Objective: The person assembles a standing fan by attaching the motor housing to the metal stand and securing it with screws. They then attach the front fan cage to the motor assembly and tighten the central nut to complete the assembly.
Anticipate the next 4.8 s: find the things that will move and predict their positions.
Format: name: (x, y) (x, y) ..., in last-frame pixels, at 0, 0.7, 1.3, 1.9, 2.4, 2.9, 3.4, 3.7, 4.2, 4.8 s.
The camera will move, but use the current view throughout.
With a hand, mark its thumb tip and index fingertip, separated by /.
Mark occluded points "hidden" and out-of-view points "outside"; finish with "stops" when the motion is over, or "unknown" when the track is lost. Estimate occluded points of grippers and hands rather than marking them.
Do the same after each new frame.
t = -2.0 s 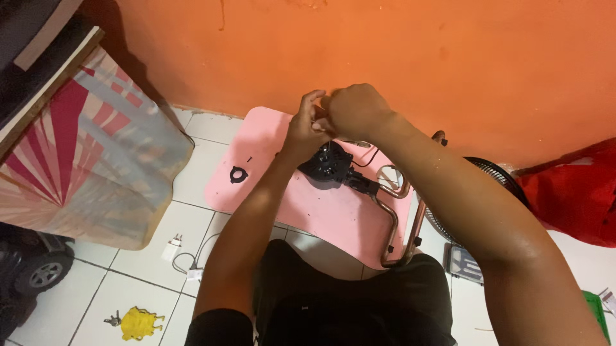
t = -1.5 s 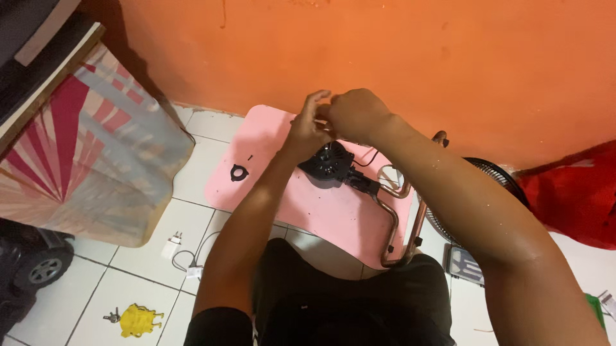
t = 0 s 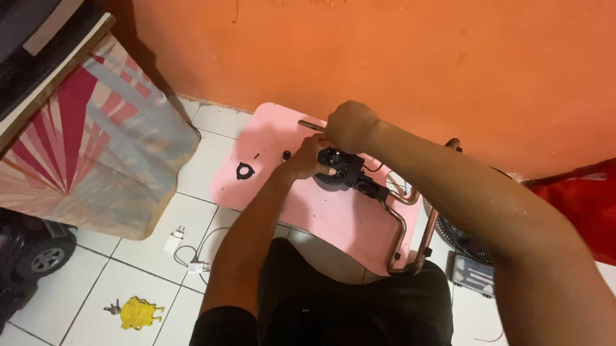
red-handled screwdriver: hidden hidden hidden (344, 139) (347, 140) (349, 141) (337, 123) (339, 126) (342, 113) (349, 142)
left hand: (330, 175)/(337, 149) (330, 177)/(339, 151) (329, 176)/(338, 149) (330, 178)/(338, 150) (332, 177)/(339, 151) (332, 178)/(340, 151) (276, 156)/(278, 149) (280, 162)/(280, 162) (297, 155)/(289, 157) (332, 172)/(329, 168)
right hand: (338, 142)/(348, 136) (344, 144)/(343, 136) (337, 143)/(345, 137) (339, 143)/(348, 134) (338, 147)/(346, 143) (352, 141)/(363, 140) (336, 124)/(348, 120) (339, 124)/(351, 121) (350, 106)/(354, 93) (346, 143)/(343, 131)

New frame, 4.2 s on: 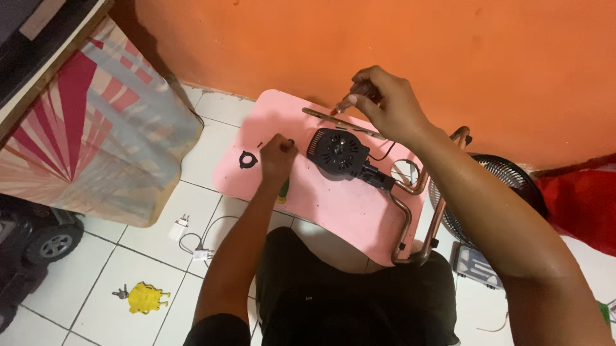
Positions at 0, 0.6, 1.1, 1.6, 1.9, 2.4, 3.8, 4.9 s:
red-handled screwdriver: (345, 105) (352, 135) (349, 141) (349, 140) (347, 140) (345, 139) (328, 139) (327, 139)
left hand: (299, 147)/(291, 148) (335, 165)/(331, 161) (332, 165)/(332, 163) (331, 167)/(331, 158) (330, 167)/(330, 160) (331, 167)/(331, 160) (342, 145)/(328, 106) (344, 149)/(332, 106)
right hand: (354, 97)/(358, 83) (348, 137)/(346, 124) (350, 146)/(344, 132) (347, 146)/(346, 134) (346, 146)/(344, 133) (346, 144)/(342, 132) (336, 145)/(329, 128) (334, 143)/(330, 124)

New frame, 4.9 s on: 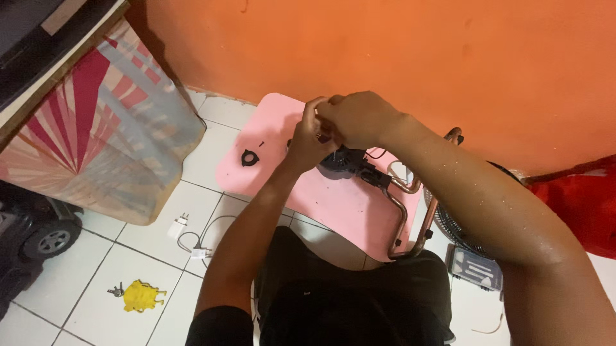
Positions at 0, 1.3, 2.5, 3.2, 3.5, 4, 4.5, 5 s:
red-handled screwdriver: (327, 132) (328, 134) hidden hidden (272, 133) (271, 153) (273, 149) (274, 171)
left hand: (343, 141)/(333, 101) (341, 146)/(330, 106) (331, 169)/(335, 133) (321, 163)/(315, 141) (277, 135)/(284, 141) (279, 163)/(273, 162) (290, 161)/(284, 158) (347, 170)/(333, 172)
right hand: (335, 134)/(331, 116) (336, 143)/(327, 127) (329, 149)/(335, 145) (326, 137)/(334, 135) (278, 159)/(287, 139) (294, 133)/(293, 117) (377, 141)/(380, 125) (417, 154)/(433, 128)

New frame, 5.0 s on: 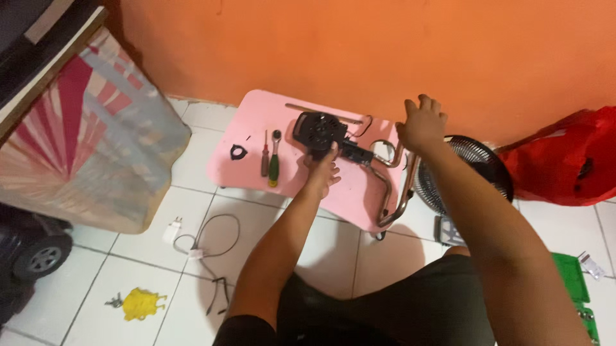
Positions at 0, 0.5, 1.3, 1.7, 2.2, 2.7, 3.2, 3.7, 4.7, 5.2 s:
black fan motor on metal stand: (337, 144) (340, 142) (353, 102) (351, 115) (352, 121) (362, 125) (364, 124) (365, 124) (364, 122) (337, 113)
left hand: (335, 147)/(323, 154) (305, 142)/(326, 151) (323, 91)/(325, 84) (344, 99)/(334, 81) (343, 119)/(328, 92) (344, 90)/(344, 77) (342, 91)/(341, 81) (347, 95)/(340, 84) (344, 87)/(339, 77) (430, 105)/(432, 87)
right hand: (398, 124)/(410, 99) (415, 104)/(432, 99) (448, 102)/(452, 103) (398, 163)/(405, 168) (399, 155)/(409, 157) (389, 89)/(374, 85) (399, 81)/(380, 83) (382, 93)/(383, 79) (409, 74)/(377, 80) (412, 105)/(410, 84)

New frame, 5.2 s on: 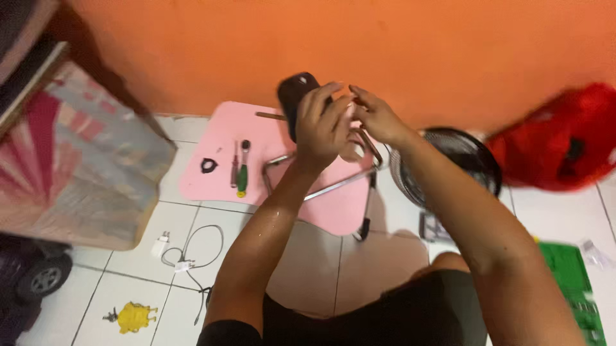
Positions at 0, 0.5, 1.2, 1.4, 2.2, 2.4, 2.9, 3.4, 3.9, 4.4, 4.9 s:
black plastic fan cage: (450, 171) (450, 171) (450, 171) (462, 162) (473, 165) (485, 172) (461, 179) (441, 160) (449, 164) (490, 159) (431, 149)
black three-blade fan propeller: (452, 168) (452, 168) (453, 161) (453, 162) (518, 168) (520, 176) (492, 206) (476, 215) stops
left hand: (347, 108)/(345, 91) (441, 167)/(440, 150) (412, 194)/(406, 196) (416, 194)/(399, 184) (409, 181)/(403, 173) (412, 172)/(407, 160) (383, 169)/(379, 155) (369, 169)/(363, 156) (370, 170)/(367, 158) (402, 176)/(403, 159) (338, 169)/(314, 161)
right hand: (352, 107)/(351, 86) (462, 148)/(465, 136) (458, 198)/(459, 192) (450, 194)/(457, 182) (505, 192)/(503, 182) (517, 199)/(512, 187) (494, 205)/(493, 199) (456, 184)/(465, 180) (465, 180)/(464, 172) (500, 156)/(489, 158) (482, 112)/(472, 122)

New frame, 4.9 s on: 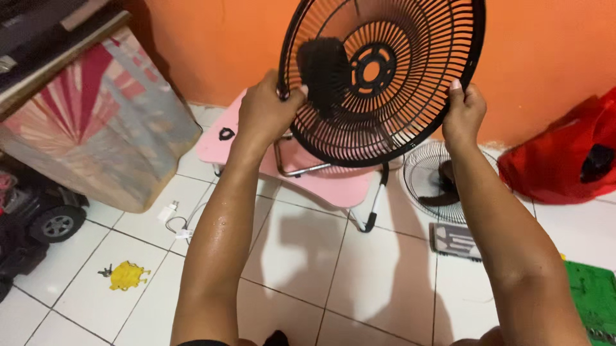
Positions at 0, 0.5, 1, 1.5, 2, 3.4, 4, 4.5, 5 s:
black plastic fan cage: (380, 67) (331, 105) (327, 88) (328, 88) (332, 89) (330, 78) (327, 73) stops
left hand: (305, 90)/(287, 84) (264, 64)/(254, 49) (241, 71)/(242, 80) (243, 82)/(246, 87) (255, 101)/(255, 91) (255, 95)/(253, 86) (253, 96)/(245, 84) (202, 110)/(206, 105) (231, 151)/(221, 141)
right hand: (456, 84)/(448, 96) (390, 33)/(407, 37) (417, 67)/(419, 69) (425, 65)/(424, 74) (421, 84)/(416, 89) (412, 64)/(414, 51) (408, 60)/(412, 42) (362, 119)/(370, 117) (319, 183)/(320, 172)

